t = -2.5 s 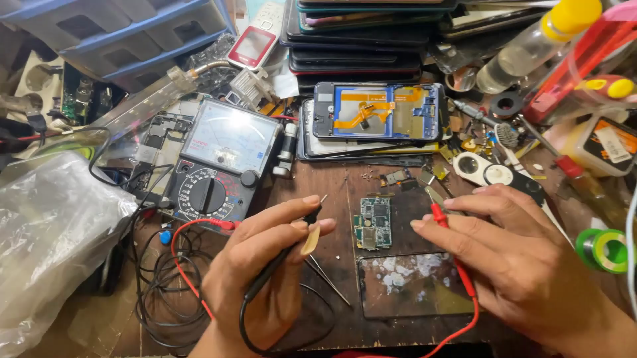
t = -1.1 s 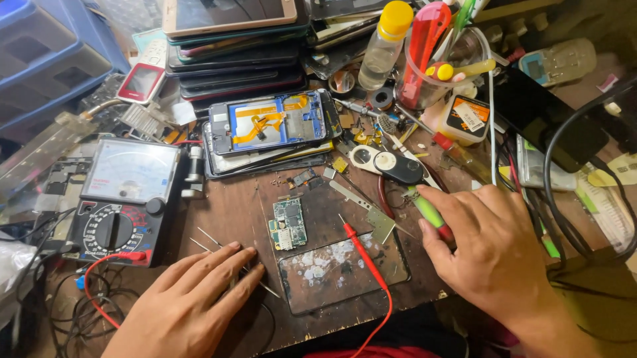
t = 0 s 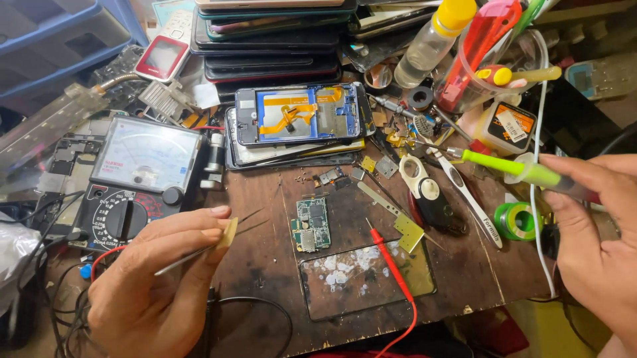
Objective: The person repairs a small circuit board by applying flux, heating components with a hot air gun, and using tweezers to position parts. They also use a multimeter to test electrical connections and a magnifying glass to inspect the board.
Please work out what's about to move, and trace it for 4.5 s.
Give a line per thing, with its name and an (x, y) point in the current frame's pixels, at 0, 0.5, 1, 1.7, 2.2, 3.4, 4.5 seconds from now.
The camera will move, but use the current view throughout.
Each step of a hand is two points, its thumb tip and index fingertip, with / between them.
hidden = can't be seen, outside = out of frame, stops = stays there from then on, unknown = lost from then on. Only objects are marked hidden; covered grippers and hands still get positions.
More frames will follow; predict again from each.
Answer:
metal tweezers: (204, 249) (229, 250) (214, 231) (241, 172) (238, 182) stops
green-handled screwdriver: (513, 168) (524, 184) (448, 171) stops
flux syringe: hidden hidden (602, 201) (378, 130) (360, 144) (356, 143) (419, 190)
left hand: (229, 236)/(213, 237) (249, 240)/(236, 241) (219, 230)/(196, 226) (269, 177)/(240, 170) (262, 182)/(229, 179) (265, 177)/(231, 180) (264, 184)/(228, 182)
right hand: (560, 190)/(550, 159) (603, 213)/(573, 176) (636, 221)/(602, 181) (378, 138)/(387, 95) (353, 156)/(374, 108) (350, 155)/(371, 110) (421, 208)/(404, 153)

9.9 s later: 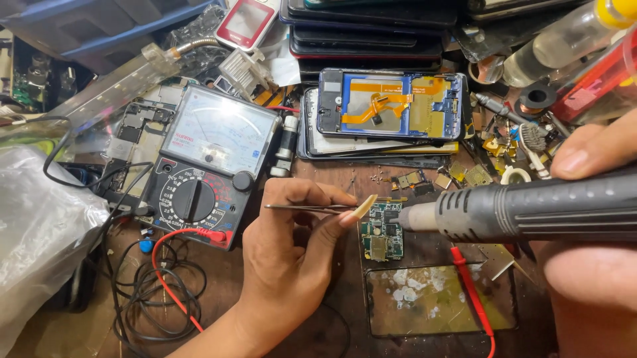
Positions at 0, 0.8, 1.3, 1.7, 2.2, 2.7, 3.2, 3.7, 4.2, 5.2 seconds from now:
metal tweezers: (318, 208) (314, 209) (328, 211) (328, 213) (330, 217) (332, 218) (332, 219) (334, 220) (331, 218) (336, 222)
hot air gun: (527, 212) (537, 206) (557, 206) stops
left hand: (348, 215)/(323, 204) (335, 213)/(327, 203) (340, 212)/(341, 205) (342, 215)/(340, 205) (347, 221)/(343, 211) (351, 222)/(343, 211) (351, 223)/(343, 213) (348, 222)/(341, 215) (346, 220)/(338, 215) (350, 223)/(346, 215)
right hand: (520, 218)/(570, 213) outside/(550, 173) outside/(540, 188) outside/(539, 191) outside/(542, 200) outside/(542, 200) outside/(542, 204) outside/(543, 202) outside/(542, 207) outside/(543, 205)

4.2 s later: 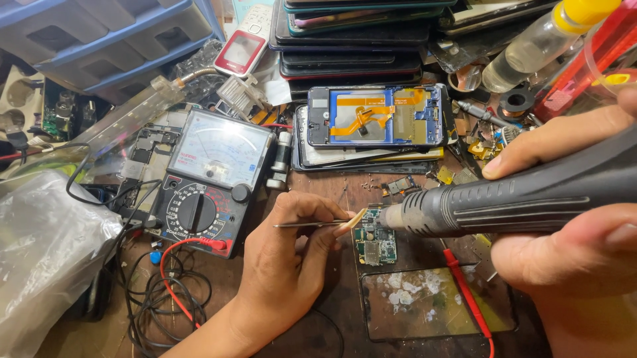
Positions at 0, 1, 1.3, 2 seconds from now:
left hand: (334, 225)/(325, 220) (338, 228)/(331, 221) (329, 222)/(321, 213) (327, 218)/(316, 208)
right hand: (627, 197)/(507, 203) (624, 196)/(508, 201) (608, 184)/(507, 199) (613, 195)/(506, 196)

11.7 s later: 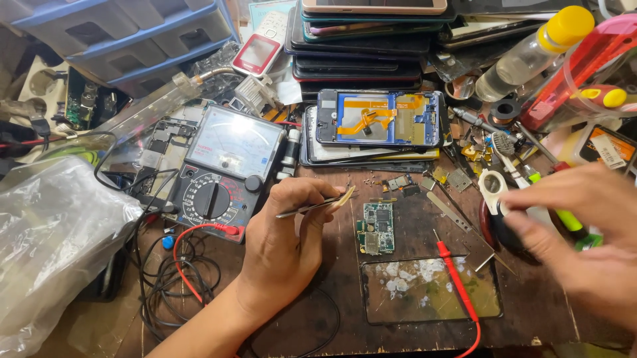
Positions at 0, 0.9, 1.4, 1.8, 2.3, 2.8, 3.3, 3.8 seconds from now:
flat metal strip with yellow end: (450, 212) (448, 209) (449, 216) (461, 224) (481, 236) hidden hidden hidden
slim metal tweezers: (468, 223) (468, 223) (468, 223) (526, 213) (526, 158) (415, 151) (419, 156) (416, 160)
right hand: (511, 217)/(507, 196) (461, 233)/(476, 224) (463, 234)/(485, 232) (499, 208)/(517, 208) (556, 169)/(490, 210) (410, 187)/(415, 180) (404, 193)/(411, 190) (400, 195)/(406, 191)

